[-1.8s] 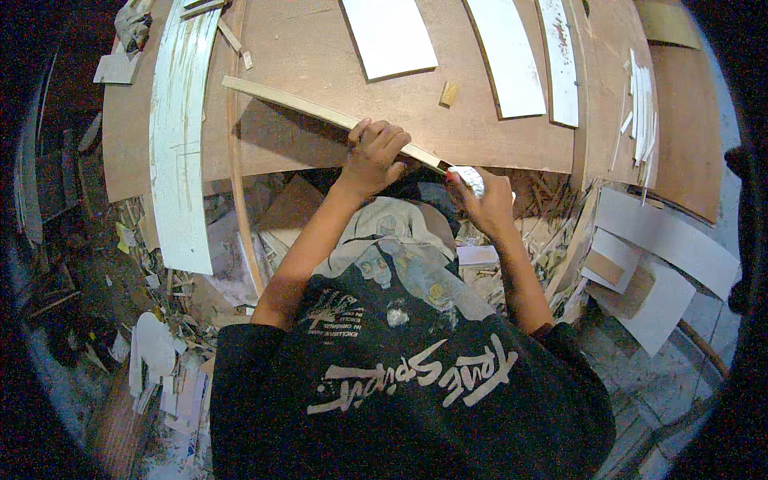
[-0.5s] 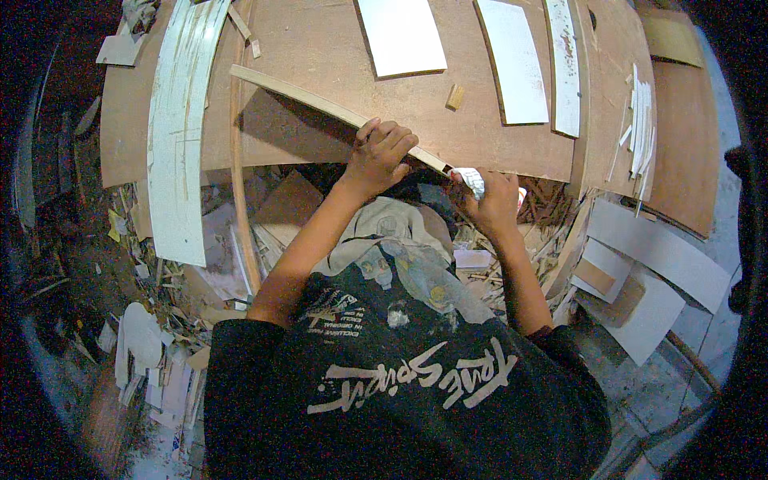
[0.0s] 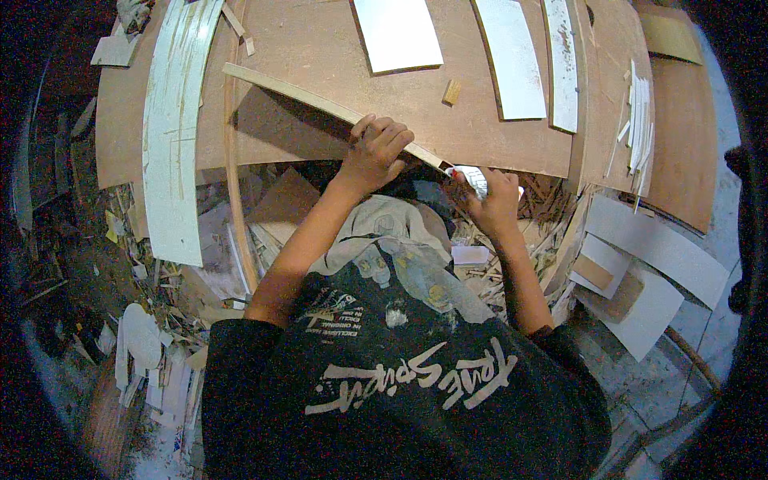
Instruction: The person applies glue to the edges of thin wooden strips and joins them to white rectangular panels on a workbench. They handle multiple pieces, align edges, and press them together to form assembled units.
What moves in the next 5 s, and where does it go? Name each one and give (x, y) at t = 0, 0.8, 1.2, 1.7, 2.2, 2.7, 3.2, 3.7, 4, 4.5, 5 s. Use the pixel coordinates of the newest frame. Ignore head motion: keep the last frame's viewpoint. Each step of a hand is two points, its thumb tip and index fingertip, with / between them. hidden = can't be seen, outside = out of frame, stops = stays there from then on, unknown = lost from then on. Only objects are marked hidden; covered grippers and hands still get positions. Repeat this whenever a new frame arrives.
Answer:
red and silver glue packet: (478, 182) (480, 183) (482, 185) (480, 184) (487, 183) (485, 186) (494, 184) (501, 78) (470, 79) (473, 103) (484, 103)
right hand: (463, 179)/(472, 171) (461, 180)/(475, 174) (464, 185)/(478, 179) (466, 199)/(476, 172) (476, 202)/(481, 173) (468, 200)/(477, 178) (476, 180)/(489, 169) (485, 87)/(507, 79) (456, 82)/(479, 66) (434, 103)/(436, 90) (440, 108)/(444, 93)

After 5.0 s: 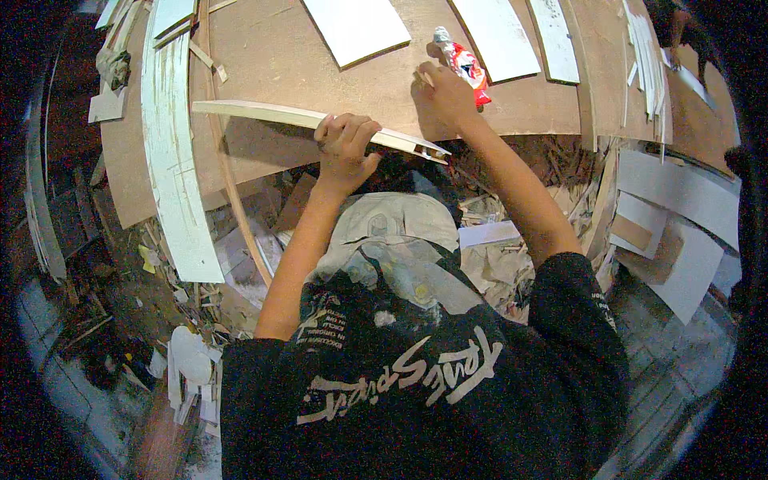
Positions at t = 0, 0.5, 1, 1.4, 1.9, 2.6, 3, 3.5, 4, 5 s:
small wooden block: (424, 78) (453, 139) (436, 147) (434, 147) (429, 146) (434, 149) (435, 147) (434, 148) (429, 148) (432, 143)
left hand: (372, 152)/(378, 128) (374, 148)/(379, 124) (376, 148)/(380, 123) (376, 147)/(380, 122) (378, 149)/(381, 122) (419, 151)/(392, 129) (415, 151)/(393, 129) (413, 151)/(389, 133) (408, 152)/(385, 132) (405, 144)/(385, 128)
right hand: (421, 86)/(422, 69) (471, 154)/(466, 133) (456, 161)/(449, 143) (453, 161)/(447, 142) (447, 158)/(443, 140) (439, 162)/(447, 140) (440, 162)/(450, 141) (436, 159)/(451, 141) (430, 161)/(431, 150) (442, 159)/(441, 144)

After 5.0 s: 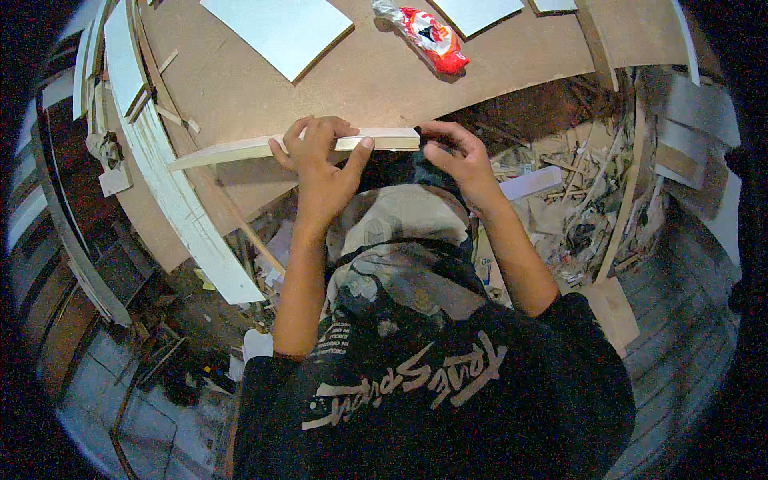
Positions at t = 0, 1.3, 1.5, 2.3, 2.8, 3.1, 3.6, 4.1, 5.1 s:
long white rectangular panel: (290, 145) (315, 144) (312, 149) (311, 143) (306, 146) (310, 144) (313, 138) (292, 138) (319, 138)
small wooden block: (396, 144) (390, 153) (390, 164) (391, 154) hidden hidden hidden (390, 136) (390, 153)
left hand: (375, 147)/(350, 136) (376, 144)/(339, 139) (389, 161)/(349, 136) (417, 197)/(437, 125) (424, 208)/(440, 126) (428, 204)/(442, 125) (423, 205)/(445, 127) (420, 177)/(385, 116) (381, 138)/(339, 73)
right hand: (423, 150)/(422, 130) (417, 166)/(429, 128) (406, 157)/(403, 126) (406, 153)/(405, 120) (404, 145)/(407, 119) (405, 153)/(404, 125) (402, 152)/(398, 125) (409, 140)/(402, 122) (409, 158)/(401, 132)

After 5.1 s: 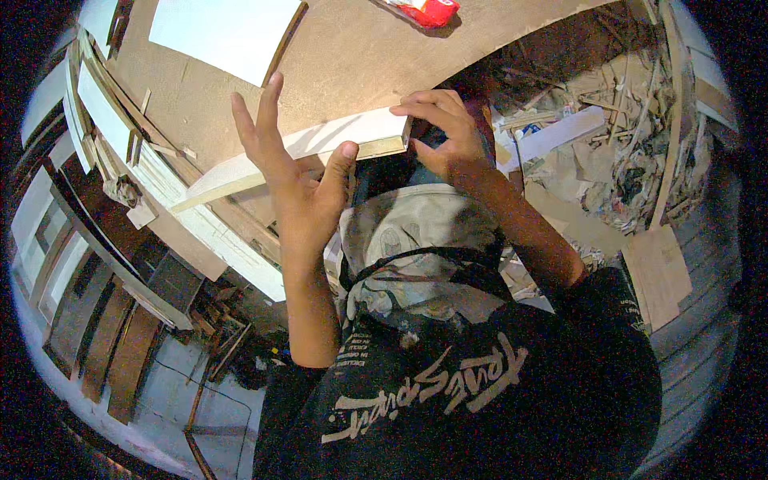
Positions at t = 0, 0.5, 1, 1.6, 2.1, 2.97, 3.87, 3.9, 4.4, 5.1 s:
long white rectangular panel: (292, 154) (295, 153) (285, 159) (263, 170) (265, 173) (268, 173) (270, 169) (271, 169) (269, 162) (265, 172)
small wooden block: (380, 148) (382, 148) (382, 146) (389, 141) (392, 138) (394, 139) (401, 135) (401, 134) (400, 124) (393, 137)
left hand: (358, 140)/(279, 81) (363, 141)/(281, 80) (362, 138)/(286, 82) (360, 134)/(296, 77) (366, 129)/(299, 75) (369, 132)/(307, 85) (374, 127)/(317, 85) (373, 128)/(318, 86) (371, 121)/(317, 80) (363, 133)/(316, 86)
right hand: (414, 140)/(396, 114) (415, 135)/(397, 114) (405, 171)/(434, 101) (403, 187)/(441, 104) (385, 190)/(439, 105) (372, 188)/(430, 104) (387, 181)/(432, 103) (390, 184)/(431, 106) (404, 184)/(431, 109) (462, 95)/(476, 86)

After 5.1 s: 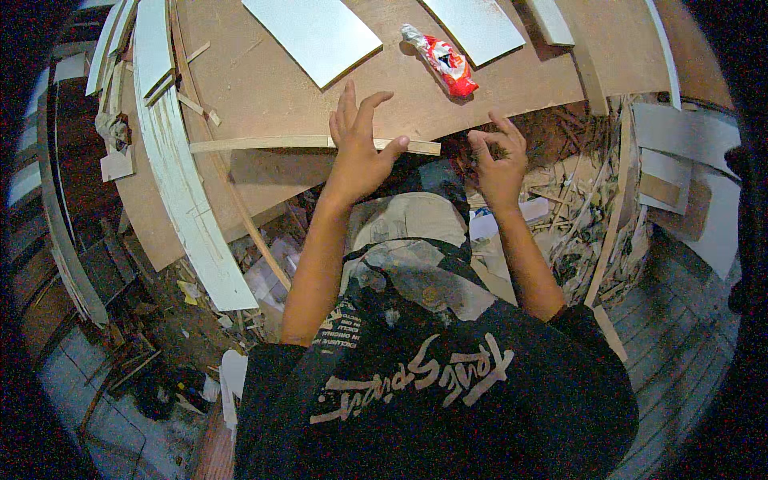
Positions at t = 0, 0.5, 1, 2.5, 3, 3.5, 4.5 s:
long white rectangular panel: (314, 143) (314, 142) (315, 142) (320, 144) (340, 150) (315, 149) (310, 150)
small wooden block: (424, 149) (421, 146) (424, 149) (420, 156) (413, 194) (415, 163) (424, 158)
left hand: (401, 142)/(388, 96) (415, 160)/(415, 124) (415, 153)/(412, 142) (387, 148)/(385, 148) (422, 213)/(389, 168) (422, 179)/(400, 134) (267, 156)/(279, 151)
right hand: (469, 138)/(477, 136) (426, 163)/(431, 126) (428, 158)/(432, 141) (466, 135)/(470, 137) (451, 158)/(457, 170) (440, 138)/(422, 160) (434, 140)/(419, 160)

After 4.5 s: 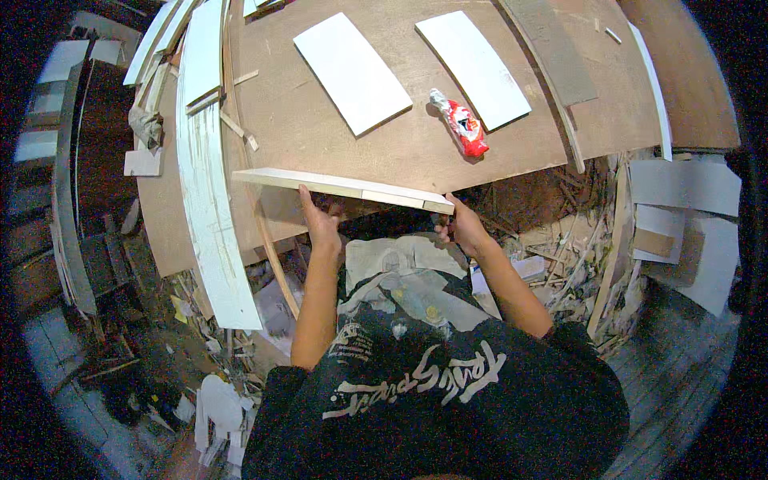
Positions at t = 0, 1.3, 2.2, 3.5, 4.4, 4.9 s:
red and silver glue packet: (462, 124) (462, 124) (454, 138) (258, 99) stops
left hand: (302, 186)/(308, 186) (333, 200)/(350, 225) (332, 243)/(319, 227) (263, 253)/(232, 248) (260, 280)/(231, 275) (261, 290)/(236, 278)
right hand: (447, 193)/(432, 210) (482, 156)/(485, 168) (449, 145)/(468, 134) (420, 149)/(431, 126) (508, 168)/(511, 172) (473, 222)/(479, 235)

